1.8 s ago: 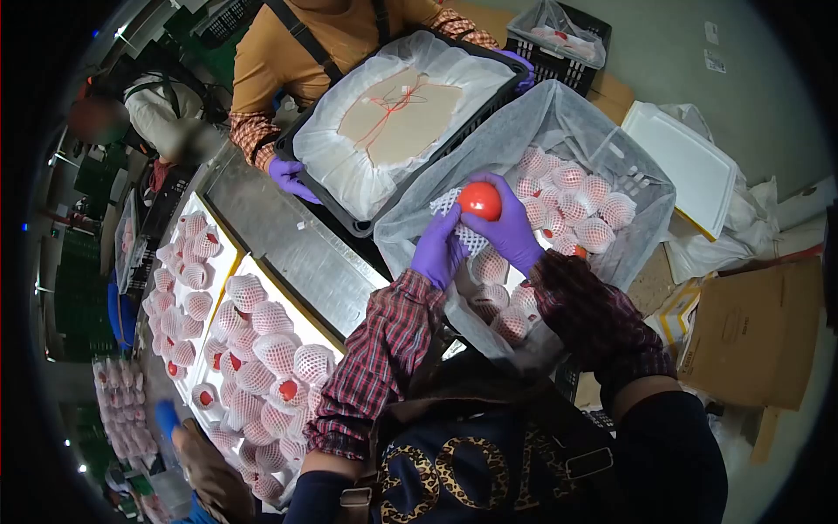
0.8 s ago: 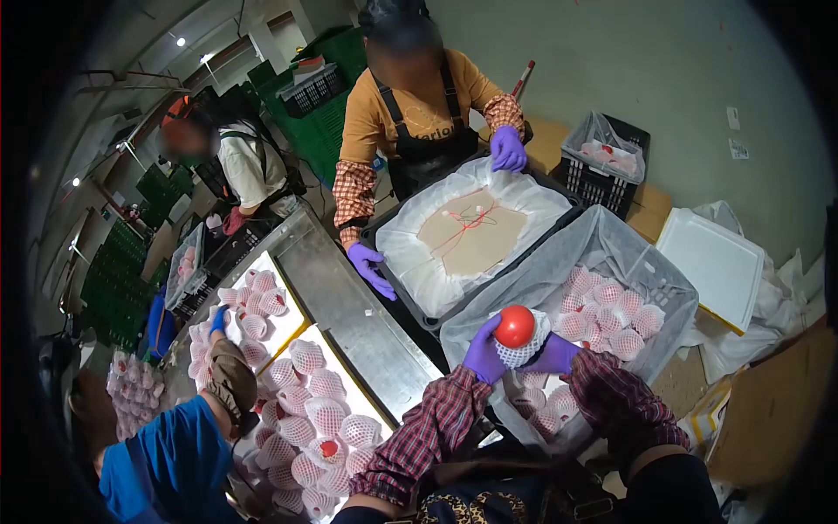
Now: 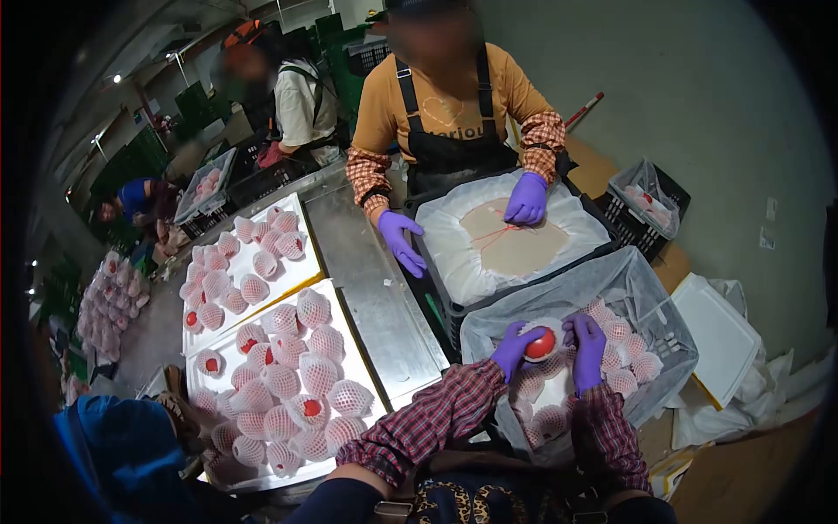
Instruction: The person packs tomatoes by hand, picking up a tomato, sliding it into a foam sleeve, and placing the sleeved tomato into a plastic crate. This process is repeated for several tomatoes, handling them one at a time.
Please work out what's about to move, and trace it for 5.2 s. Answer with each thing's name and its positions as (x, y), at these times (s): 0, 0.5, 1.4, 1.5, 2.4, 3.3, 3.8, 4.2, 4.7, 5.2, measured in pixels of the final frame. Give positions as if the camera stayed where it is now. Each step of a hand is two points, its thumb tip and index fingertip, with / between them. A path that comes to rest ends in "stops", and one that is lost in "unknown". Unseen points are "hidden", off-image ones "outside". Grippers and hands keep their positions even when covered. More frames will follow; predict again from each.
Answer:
red tomato: (540, 342) (539, 336) (560, 331) (595, 305) hidden hidden hidden hidden hidden hidden
white foam net sleeve: (545, 337) (546, 331) (559, 328) (592, 302) hidden hidden hidden hidden hidden hidden
white foam net sleeve: hidden hidden hidden hidden hidden (538, 331) (554, 328) (537, 333) (518, 344) (532, 340)
left hand: (540, 329)/(529, 323) (533, 324)/(542, 328) (535, 323)/(548, 337) (536, 326)/(546, 337) (532, 329)/(539, 324) (534, 325)/(521, 308) (542, 324)/(536, 313) (522, 309)/(544, 316) (527, 319)/(540, 320) (548, 322)/(549, 318)
right hand: (575, 322)/(570, 320) (542, 343)/(561, 308) (552, 351)/(567, 309) (598, 310)/(597, 282) (525, 398)/(516, 385) (551, 328)/(554, 313) (579, 313)/(568, 309) (554, 337)/(552, 326) (547, 340)/(560, 302) (575, 315)/(565, 318)

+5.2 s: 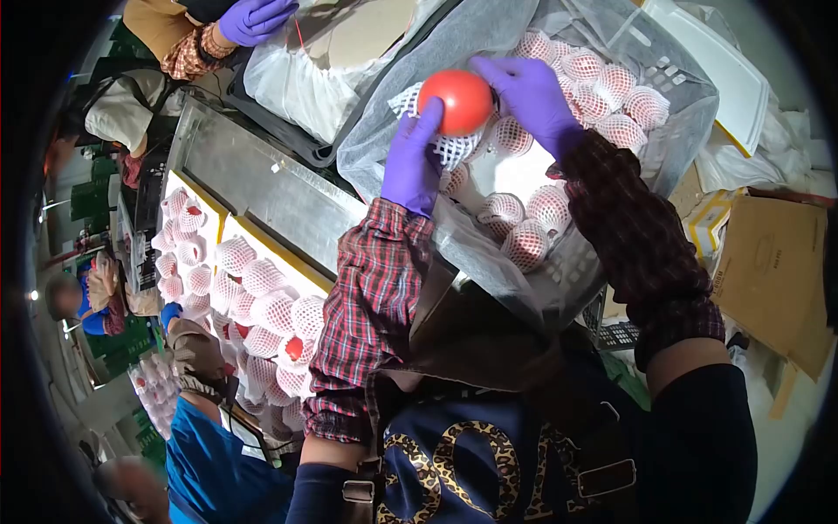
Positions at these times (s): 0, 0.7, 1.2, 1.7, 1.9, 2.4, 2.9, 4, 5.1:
red tomato: (454, 103) (452, 104) (442, 112) (247, 232) (224, 317) (241, 320) hidden hidden hidden
white foam net sleeve: (443, 131) (443, 132) (462, 136) (249, 225) (222, 314) (241, 320) hidden hidden hidden
red tomato: (550, 207) (550, 207) hidden hidden hidden hidden (468, 105) (449, 107) (457, 94)
white foam net sleeve: (550, 207) (550, 207) hidden hidden hidden hidden (465, 102) (457, 141) (451, 134)
left hand: (432, 99)/(444, 89) (430, 105)/(444, 92) (370, 124)/(417, 94) (249, 246)/(212, 235) (233, 319)/(202, 316) (232, 331)/(206, 348) (444, 102)/(455, 92) (400, 95)/(442, 86) (416, 99)/(447, 89)
right hand: (482, 65)/(475, 76) (471, 73)/(464, 77) (468, 119)/(453, 88) (456, 153)/(457, 153) (512, 203)/(495, 176) (544, 216)/(541, 201) (455, 122)/(467, 83) (487, 93)/(485, 70) (457, 110)/(455, 61)

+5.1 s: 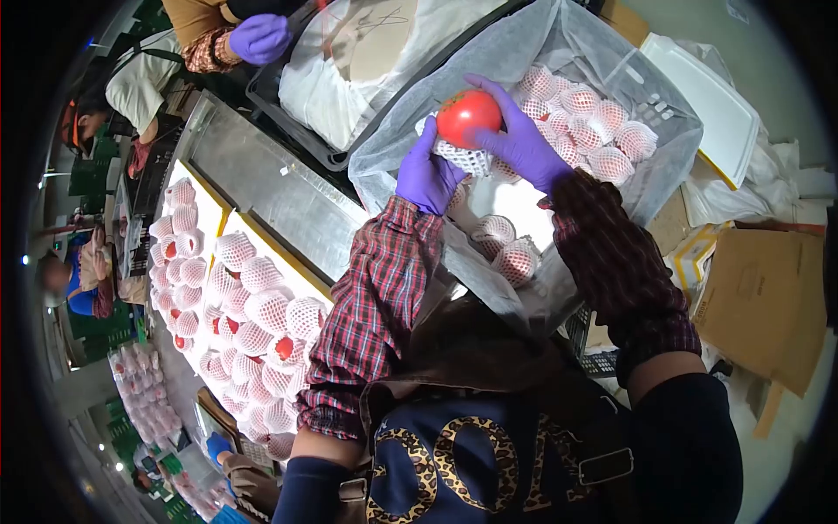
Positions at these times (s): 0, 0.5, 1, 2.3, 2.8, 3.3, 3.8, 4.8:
red tomato: (469, 118) (470, 121) (474, 135) (205, 226) (189, 218) stops
white foam net sleeve: (458, 153) (426, 116) (448, 127) (203, 224) (189, 218) stops
red tomato: (492, 236) (492, 236) hidden hidden (461, 120) (429, 136) (443, 127) (463, 112)
white foam net sleeve: (492, 236) (492, 236) hidden hidden (457, 117) (428, 134) (448, 119) (445, 155)
left hand: (432, 119)/(458, 113) (482, 146)/(438, 99) (446, 127)/(460, 117) (183, 223)/(188, 230) (441, 122)/(445, 107) (455, 144)/(424, 113) (437, 125)/(442, 111) (419, 118)/(442, 111)
right hand: (469, 131)/(470, 89) (476, 132)/(469, 88) (508, 103)/(498, 89) (496, 235)/(493, 221) (480, 115)/(493, 90) (458, 106)/(453, 98) (460, 119)/(463, 82) (468, 151)/(459, 83)

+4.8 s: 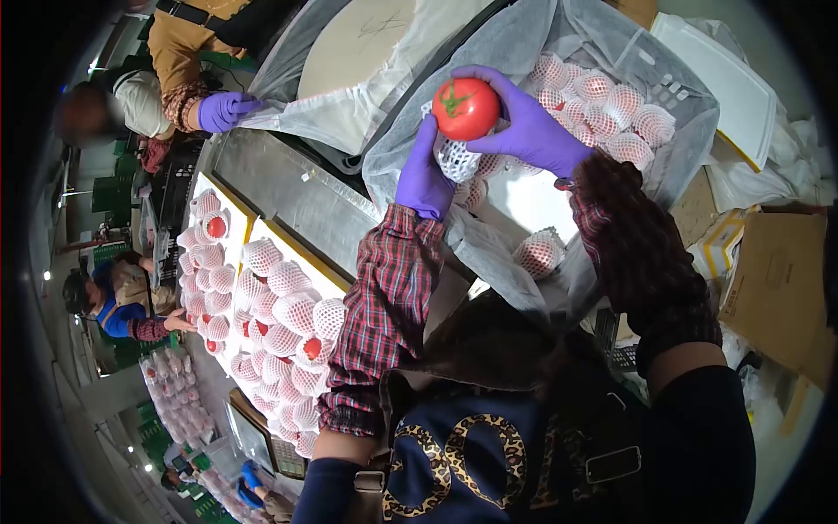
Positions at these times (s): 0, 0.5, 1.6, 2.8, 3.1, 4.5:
red tomato: (465, 109) (476, 97) (480, 120) (459, 120) (451, 117) (454, 129)
white foam net sleeve: (454, 153) (442, 124) (448, 109) (462, 147) (460, 154) (467, 129)
left hand: (424, 118)/(450, 109) (461, 148)/(425, 106) (472, 134)/(449, 102) (458, 129)/(444, 105) (429, 118)/(458, 107) (472, 145)/(423, 111)
right hand: (474, 147)/(459, 80) (491, 88)/(475, 81) (492, 87)/(477, 93) (486, 94)/(489, 132) (450, 135)/(456, 83) (501, 92)/(495, 85)

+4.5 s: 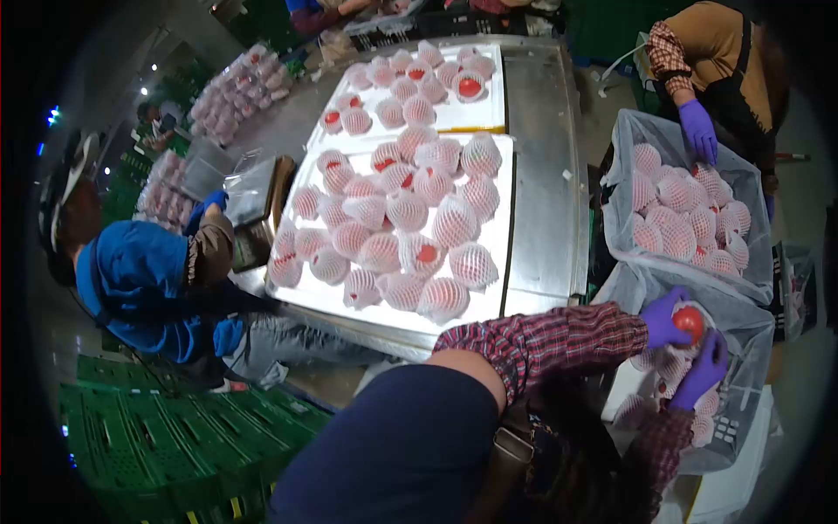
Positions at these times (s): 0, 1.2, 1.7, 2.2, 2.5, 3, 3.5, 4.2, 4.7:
red tomato: (686, 322) (400, 154) (434, 153) hidden hidden hidden hidden hidden hidden
white foam net sleeve: (689, 331) (400, 151) (434, 153) hidden hidden hidden hidden hidden hidden
red tomato: hidden hidden (691, 330) (683, 331) (685, 335) (703, 339) (690, 327) (693, 367) hidden
white foam net sleeve: hidden hidden (691, 327) (687, 337) (682, 351) (666, 325) (684, 349) (695, 362) hidden
left hand: (682, 341)/(690, 293) (423, 158)/(403, 129) (699, 324)/(687, 309) (692, 316)/(695, 321) (690, 308)/(694, 326) (668, 328)/(669, 315) (696, 317)/(699, 327) (682, 320)/(675, 327) (680, 308)/(671, 312)
right hand: (710, 337)/(711, 329) (596, 384)/(602, 372) (682, 339)/(705, 326) (698, 352)/(695, 335) (695, 334)/(691, 329) (702, 343)/(710, 328) (708, 342)/(696, 335) (689, 374)/(704, 354) (669, 360)/(675, 346)

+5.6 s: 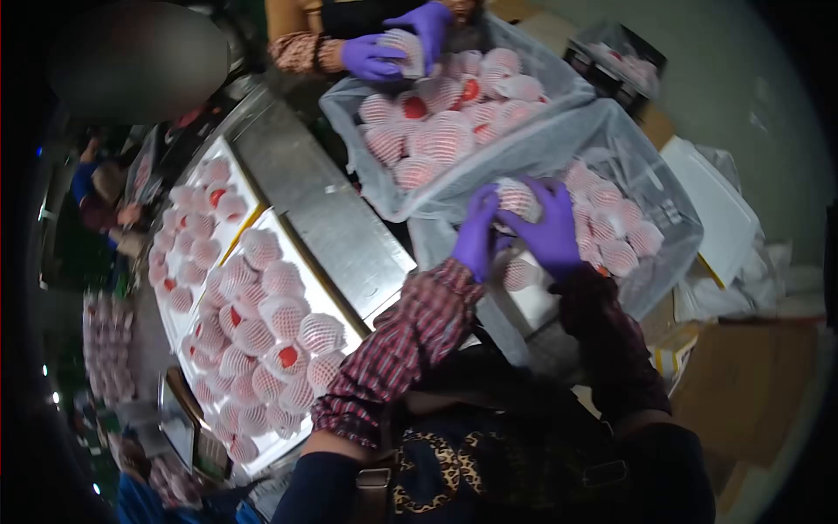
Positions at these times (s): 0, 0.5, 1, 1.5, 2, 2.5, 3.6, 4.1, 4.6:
red tomato: (515, 203) (505, 204) (510, 215) (540, 195) (517, 202) (504, 206) (216, 241) (201, 253) (201, 253)
white foam net sleeve: (515, 202) (507, 197) (527, 229) (485, 207) (508, 219) (505, 223) (216, 240) (200, 253) (200, 253)
red tomato: (519, 274) (519, 274) (519, 274) (519, 274) (519, 274) (519, 274) hidden (512, 209) (512, 206)
white foam net sleeve: (519, 274) (519, 274) (519, 274) (519, 274) (519, 274) (519, 274) hidden (510, 211) (520, 200)
left hand: (497, 199)/(499, 188) (496, 202)/(498, 192) (488, 192)/(519, 196) (497, 207)/(494, 202) (511, 203)/(516, 199) (497, 196)/(518, 195) (202, 242)/(205, 246) (399, 189)/(422, 189) (515, 206)/(506, 186)
right hand: (506, 216)/(526, 182) (527, 200)/(531, 177) (535, 214)/(531, 195) (562, 181)/(537, 185) (547, 189)/(542, 194) (535, 200)/(530, 177) (512, 275)/(500, 256) (503, 232)/(507, 183) (544, 197)/(536, 187)

